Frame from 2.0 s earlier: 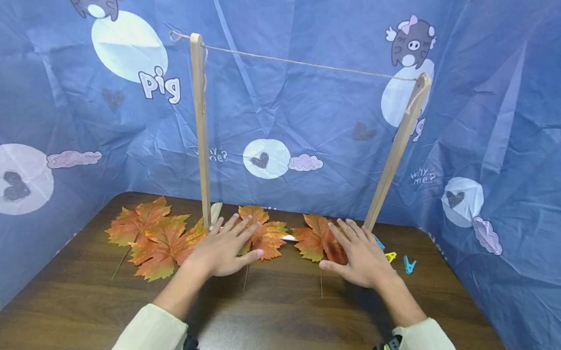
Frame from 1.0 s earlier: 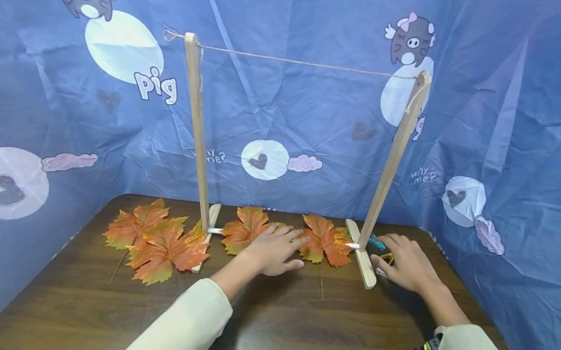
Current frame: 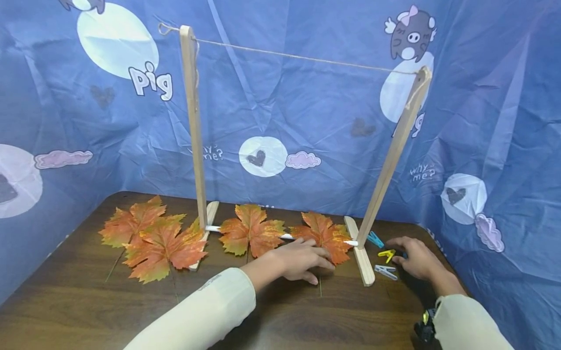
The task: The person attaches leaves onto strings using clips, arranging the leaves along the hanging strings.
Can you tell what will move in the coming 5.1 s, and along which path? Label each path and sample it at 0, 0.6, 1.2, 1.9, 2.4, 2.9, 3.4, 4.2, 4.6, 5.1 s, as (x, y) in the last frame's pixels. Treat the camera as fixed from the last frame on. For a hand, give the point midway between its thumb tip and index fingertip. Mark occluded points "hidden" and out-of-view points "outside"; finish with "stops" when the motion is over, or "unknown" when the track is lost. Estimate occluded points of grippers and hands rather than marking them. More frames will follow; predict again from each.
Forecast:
orange maple leaf: (323, 236) (323, 236) (321, 235) (320, 224) (326, 211) (334, 197) (330, 190) (319, 178) (330, 172) (342, 165)
yellow clothespin: (387, 256) (387, 255) (385, 253) (384, 236) (394, 210) (408, 179) (428, 146) (457, 67) (432, 46) (403, 44)
left hand: (322, 271) (319, 272) (320, 267) (325, 252) (329, 234) (335, 214) (338, 193) (340, 146) (342, 133) (352, 127)
right hand: (382, 248) (378, 253) (376, 251) (376, 234) (385, 206) (396, 179) (413, 143) (449, 64) (425, 40) (397, 37)

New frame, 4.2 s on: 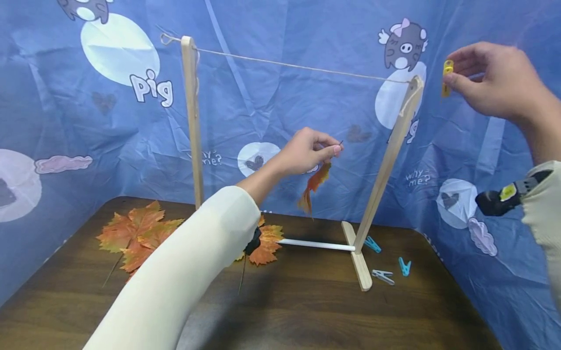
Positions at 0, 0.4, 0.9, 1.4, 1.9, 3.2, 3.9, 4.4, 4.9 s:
orange maple leaf: (316, 183) (326, 177) (338, 171) (349, 166) (352, 164) (360, 159) (365, 154) stops
yellow clothespin: (447, 77) (423, 57) (394, 55) (390, 58) (388, 69) stops
left hand: (337, 152) (339, 139) (348, 134) (360, 123) (366, 119) (370, 112) (372, 103) stops
right hand: (440, 74) (417, 51) (390, 47) (385, 53) (386, 63) (382, 67) stops

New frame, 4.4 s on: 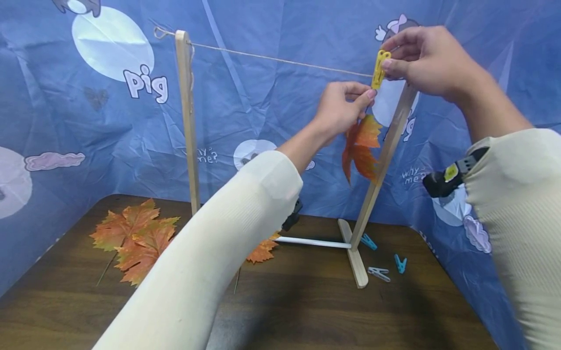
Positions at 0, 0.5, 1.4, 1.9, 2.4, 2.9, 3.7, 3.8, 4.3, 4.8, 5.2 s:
orange maple leaf: (263, 249) (263, 249) (263, 249) (263, 249) (263, 249) (263, 249) (263, 249) (263, 249) (263, 249) (246, 231) (245, 231)
turquoise clothespin: (401, 264) (401, 264) (401, 264) (401, 264) (401, 264) (401, 264) (401, 264) (401, 264) (398, 262) (396, 262) (387, 257)
left hand: (367, 98) (367, 102) (320, 124) (286, 150) (271, 175) (260, 191) (248, 227) (247, 235) (240, 262) (243, 265) (245, 266)
right hand: (375, 62) (376, 61) (402, 56) (429, 90) (427, 150) (413, 194) (388, 246) (388, 248) (387, 253) (383, 252) (379, 253)

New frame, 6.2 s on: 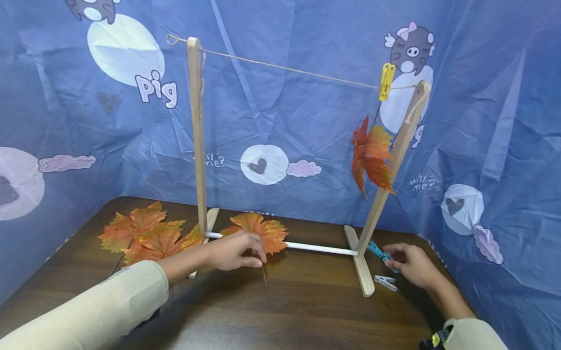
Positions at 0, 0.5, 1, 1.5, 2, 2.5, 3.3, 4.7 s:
orange maple leaf: (258, 233) (260, 230) (262, 233) (260, 238) (260, 238) (269, 232) (283, 214) (302, 181)
turquoise clothespin: (386, 257) (380, 259) (365, 256) (351, 249) (339, 238) (327, 221) (333, 175) (348, 96)
left hand: (262, 259) (267, 252) (272, 245) (278, 235) (281, 220) (287, 200) (298, 173) (314, 135)
right hand: (376, 253) (367, 250) (354, 249) (341, 244) (331, 231) (321, 215) (327, 171) (339, 93)

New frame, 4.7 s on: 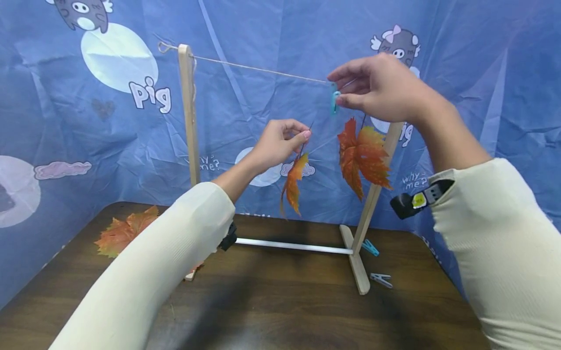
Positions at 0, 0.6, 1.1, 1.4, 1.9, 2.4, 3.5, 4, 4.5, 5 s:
orange maple leaf: (295, 182) (311, 173) (314, 170) (315, 167) (319, 168) (321, 165) (324, 161) (328, 158) stops
turquoise clothespin: (335, 98) (345, 70) (343, 66) (339, 73) (341, 65) (340, 73) (340, 78) (337, 82) stops
left hand: (306, 136) (318, 128) (321, 126) (321, 124) (324, 126) (325, 123) (326, 117) (326, 113) (328, 111) (327, 108)
right hand: (328, 95) (341, 60) (345, 56) (339, 65) (343, 55) (338, 63) (338, 67) (334, 70) stops

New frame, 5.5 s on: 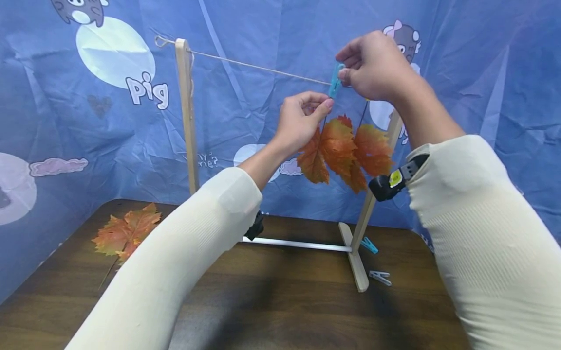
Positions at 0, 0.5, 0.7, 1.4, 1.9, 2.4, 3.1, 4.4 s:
left hand: (327, 106) (327, 109) (327, 110) (310, 113) (287, 130) (266, 166) (226, 209) (187, 274)
right hand: (334, 69) (332, 70) (332, 70) (345, 64) (373, 77) (407, 119) (395, 191) (364, 267)

